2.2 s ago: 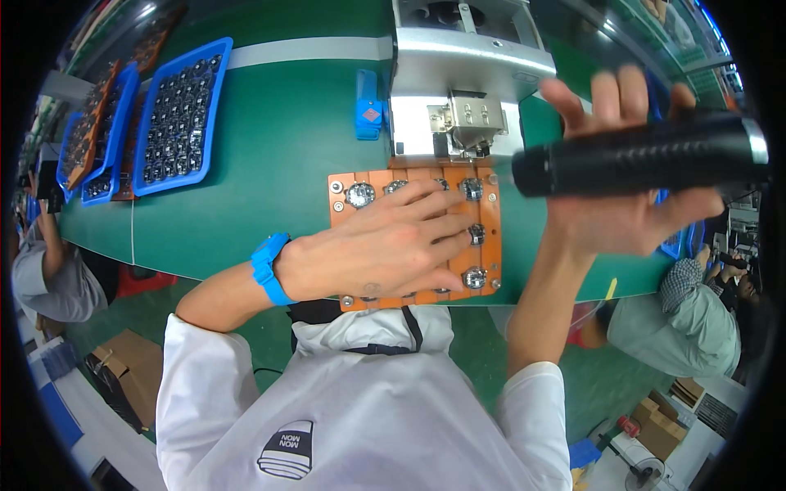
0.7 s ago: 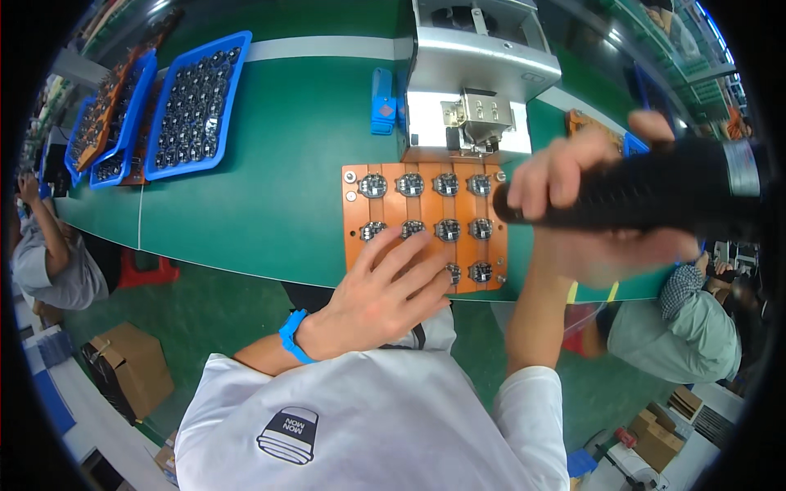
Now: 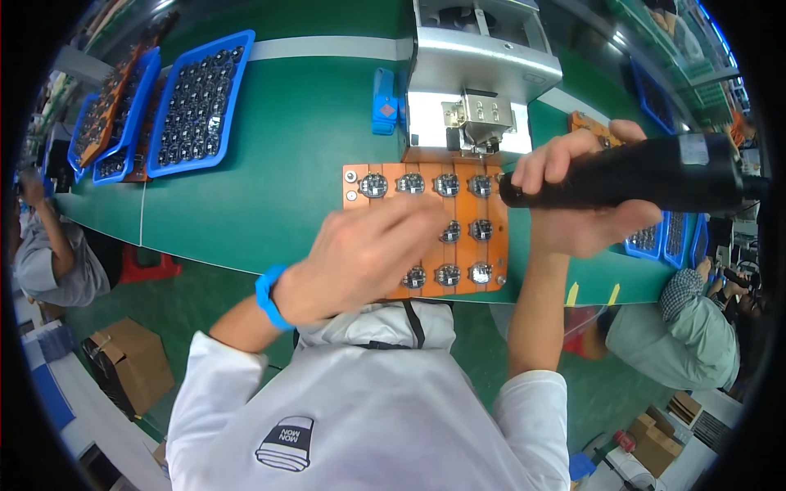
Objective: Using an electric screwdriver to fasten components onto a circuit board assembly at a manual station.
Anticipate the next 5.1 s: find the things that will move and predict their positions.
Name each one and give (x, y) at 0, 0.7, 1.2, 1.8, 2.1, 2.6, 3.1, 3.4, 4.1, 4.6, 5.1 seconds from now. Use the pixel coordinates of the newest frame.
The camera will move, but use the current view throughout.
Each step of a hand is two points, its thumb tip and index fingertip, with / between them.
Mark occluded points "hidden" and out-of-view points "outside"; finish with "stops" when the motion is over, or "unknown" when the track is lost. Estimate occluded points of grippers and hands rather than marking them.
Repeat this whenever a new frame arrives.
black electric screwdriver: (626, 176) (627, 193) (505, 182) (502, 166) (523, 166) (596, 191) (609, 210) (607, 214) (557, 172) (496, 180) (495, 181)
small round circuit component: (479, 185) (484, 184) hidden hidden hidden (492, 186) (501, 185) (502, 181) (499, 173) hidden hidden
left hand: (431, 245)/(443, 229) (462, 197)/(474, 172) (456, 193)/(462, 173) (461, 184)/(462, 181) (464, 176)/(469, 168) (479, 166)/(472, 189) (475, 160)/(476, 187) (481, 164)/(477, 187) (435, 14)/(424, 13) (379, 72)/(383, 62) (385, 69)/(388, 55)
right hand: (660, 246)/(612, 113) (652, 233)/(620, 133) (494, 200)/(526, 141) (495, 187)/(513, 158) (496, 182)/(513, 160) (508, 180)/(545, 160) (519, 177)/(566, 167) (517, 177)/(563, 170) (516, 168)/(529, 155) (503, 190)/(500, 160) (502, 186)/(497, 161)

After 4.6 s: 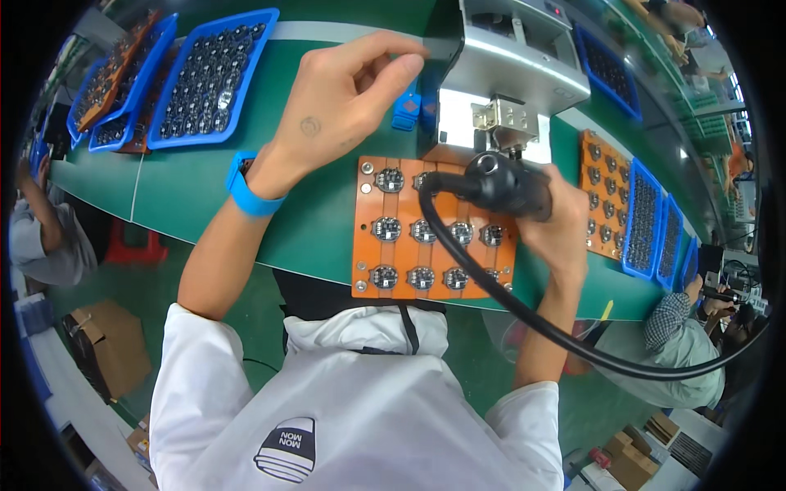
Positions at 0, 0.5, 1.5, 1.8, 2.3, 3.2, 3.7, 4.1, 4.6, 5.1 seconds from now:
black electric screwdriver: (510, 188) (508, 189) (497, 196) (500, 251) (548, 252) (649, 202) (652, 202) (648, 196) (607, 175) (571, 232)
left hand: (413, 65)/(417, 56) (420, 63)/(423, 51) (368, 247)/(370, 238) (367, 132)/(369, 118) (300, 172)/(301, 153) (468, 178)/(465, 168) (470, 187)/(480, 174) (475, 188)/(478, 176) (369, 170)/(369, 140) (365, 172)/(372, 163)
right hand: (514, 199)/(516, 169) (513, 195)/(512, 170) (514, 206)/(514, 188) (502, 226)/(503, 209) (536, 228)/(541, 203) (602, 162)/(613, 162) (613, 165)/(625, 165) (612, 164)/(625, 162) (586, 163)/(582, 158) (541, 239)/(540, 235)

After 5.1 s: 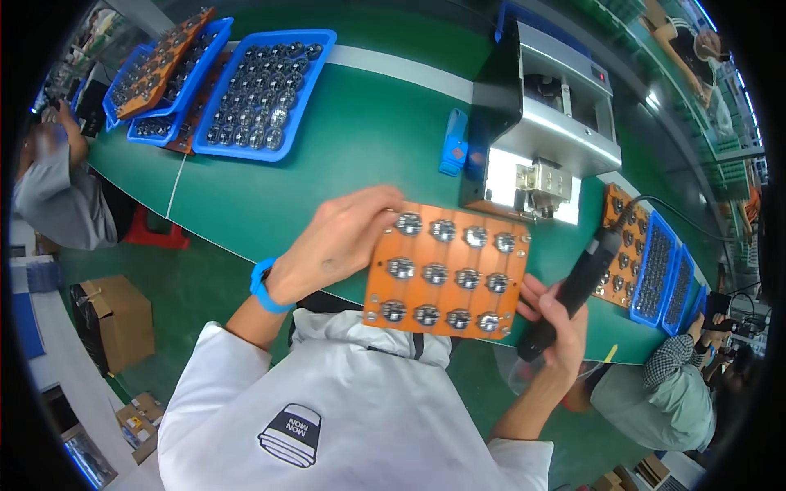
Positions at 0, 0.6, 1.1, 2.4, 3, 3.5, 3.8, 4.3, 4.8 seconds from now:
black electric screwdriver: (574, 292) (607, 283) (701, 226) (649, 239) (596, 266) (611, 300) (606, 298) (595, 313) (590, 310)
orange fixture board with round components: (450, 274) (382, 248) (391, 264) stops
small round circuit component: (505, 242) (434, 199) (429, 206) stops
left hand: (392, 217)/(399, 209) (300, 204)/(306, 196) (299, 239)/(304, 235) (415, 247)/(420, 234) (422, 284)/(428, 258) (439, 344)/(453, 303) (441, 344)/(456, 296) (447, 340)/(454, 297) (448, 337)/(454, 298)
right hand: (545, 296)/(545, 291) (581, 287)/(577, 271) (757, 255)/(722, 140) (695, 319)/(663, 152) (651, 343)/(620, 165) (657, 371)/(642, 210) (642, 369)/(612, 204) (607, 383)/(585, 212) (626, 331)/(575, 182)

